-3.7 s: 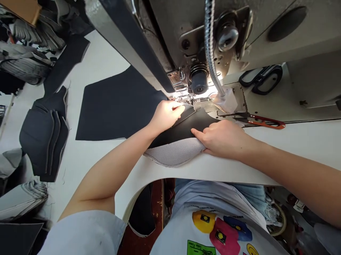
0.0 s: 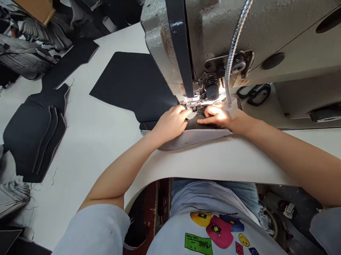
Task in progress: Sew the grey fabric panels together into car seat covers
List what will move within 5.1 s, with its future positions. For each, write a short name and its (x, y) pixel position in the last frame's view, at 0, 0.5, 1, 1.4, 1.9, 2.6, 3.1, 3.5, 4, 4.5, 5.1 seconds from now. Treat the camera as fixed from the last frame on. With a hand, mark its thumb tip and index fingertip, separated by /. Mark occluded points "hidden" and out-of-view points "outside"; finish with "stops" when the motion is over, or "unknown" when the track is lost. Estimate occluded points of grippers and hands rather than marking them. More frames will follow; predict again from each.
large black seat cover with grey backing: (149, 94) (152, 93) (152, 84) (152, 79) (151, 74) (160, 74) (162, 68) (162, 65) (162, 64) (165, 74) (159, 74)
left hand: (184, 119)/(189, 116) (191, 114)/(192, 117) (190, 113)/(191, 118) (191, 115)/(191, 118) (188, 109)/(186, 114) (187, 112)/(185, 119) (187, 107)/(188, 111) stops
right hand: (206, 119)/(204, 119) (210, 139)/(196, 137) (178, 141)/(174, 138) (168, 154)/(168, 140) (160, 154)/(162, 137) (154, 142)/(154, 129) (155, 135)/(153, 118) (155, 134)/(153, 117) (155, 135)/(153, 121) (160, 132)/(156, 121) (174, 131)/(163, 128)

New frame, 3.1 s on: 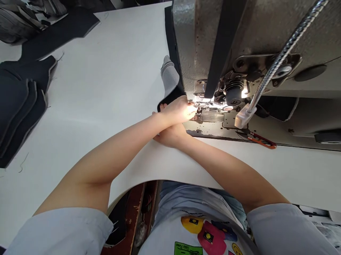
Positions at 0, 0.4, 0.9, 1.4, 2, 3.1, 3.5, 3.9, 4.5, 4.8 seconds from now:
large black seat cover with grey backing: (173, 60) (173, 56) (173, 53) (175, 70) (162, 69) (87, 124) (92, 130) (98, 131) (97, 130) (108, 127)
right hand: (153, 132)/(153, 113) (153, 131)/(153, 112) (153, 132)/(153, 116) (159, 130)/(156, 116) (175, 131)/(162, 126) (190, 128)/(198, 135) (182, 136)/(196, 142) (189, 137)/(197, 147) (180, 138)/(190, 146) (178, 138)/(179, 136)

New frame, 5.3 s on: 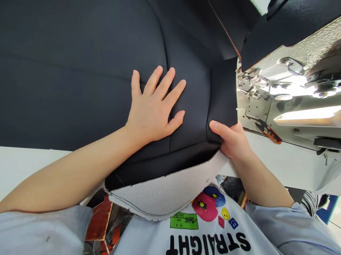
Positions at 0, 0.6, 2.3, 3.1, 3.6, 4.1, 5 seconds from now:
grey curved fabric panel: hidden hidden hidden (240, 169) (129, 128) (139, 153) (156, 155)
right hand: (209, 119)/(204, 125) (218, 113)/(222, 125) (270, 176)/(270, 173) (207, 210)/(198, 205) (181, 128)/(180, 125) (171, 139)/(168, 140) (203, 107)/(197, 108)

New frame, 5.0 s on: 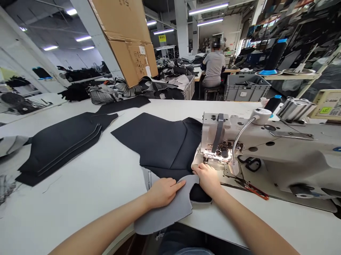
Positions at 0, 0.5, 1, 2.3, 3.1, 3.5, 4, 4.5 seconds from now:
large black seat cover with grey backing: (160, 144) (162, 147) (166, 148) (183, 144) (192, 139) (188, 140) (188, 139) (185, 140)
grey curved fabric panel: (166, 208) (176, 208) (177, 211) (188, 193) (192, 189) (194, 189) (197, 191) (198, 191)
left hand: (174, 189)/(184, 182) (183, 189)/(183, 187) (191, 191)/(194, 179) (198, 170)/(200, 168) (200, 170)/(202, 165) (203, 168)/(205, 169) stops
right hand: (195, 170)/(193, 172) (194, 171)/(194, 172) (196, 171)/(197, 168) (206, 192)/(201, 196) (207, 191)/(201, 189) (212, 187)/(209, 191) (214, 186)/(211, 192) (217, 185)/(213, 190)

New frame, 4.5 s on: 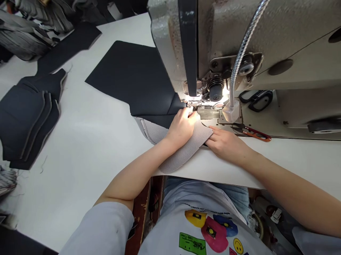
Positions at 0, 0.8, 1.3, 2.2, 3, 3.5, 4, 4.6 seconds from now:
large black seat cover with grey backing: (140, 83) (141, 83) (143, 83) (147, 84) (143, 76) (142, 68) (142, 64) (141, 57)
grey curved fabric panel: (186, 147) (185, 147) (184, 148) (174, 149) (166, 127) (164, 117) (164, 114) (162, 105)
left hand: (191, 119)/(195, 119) (192, 120)/(196, 115) (201, 128)/(198, 121) (194, 136)/(198, 120) (193, 129)/(195, 129) (187, 123)/(194, 124) (190, 122)/(197, 126) (190, 117)/(193, 120)
right hand: (207, 138)/(204, 142) (208, 140)/(199, 141) (198, 149)/(196, 152) (193, 153)/(189, 148) (184, 159)/(183, 144) (178, 149)/(177, 136) (171, 151)/(170, 136) (190, 144)/(183, 138)

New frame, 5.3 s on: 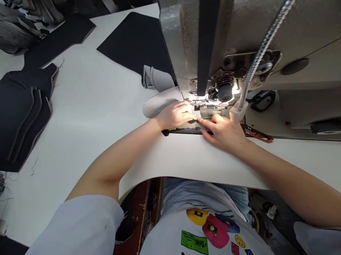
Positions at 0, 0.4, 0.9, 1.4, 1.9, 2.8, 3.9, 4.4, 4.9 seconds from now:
large black seat cover with grey backing: (144, 51) (150, 45) (150, 42) (158, 39) (95, 163) hidden hidden hidden (151, 112)
grey curved fabric panel: (164, 103) (164, 93) (164, 93) (183, 98) (176, 184) hidden hidden hidden hidden
curved black panel with grey backing: hidden hidden hidden hidden hidden hidden outside outside (335, 231)
left hand: (193, 116)/(192, 118) (195, 113)/(192, 109) (193, 111)/(192, 111) (171, 81)/(166, 81) (152, 154)/(153, 142) unknown
right hand: (204, 129)/(199, 119) (203, 124)/(200, 115) (205, 125)/(201, 118) (206, 133)/(199, 124) (187, 162)/(175, 159) (190, 157)/(177, 154) (332, 253)/(323, 251) outside (273, 210)/(260, 190)

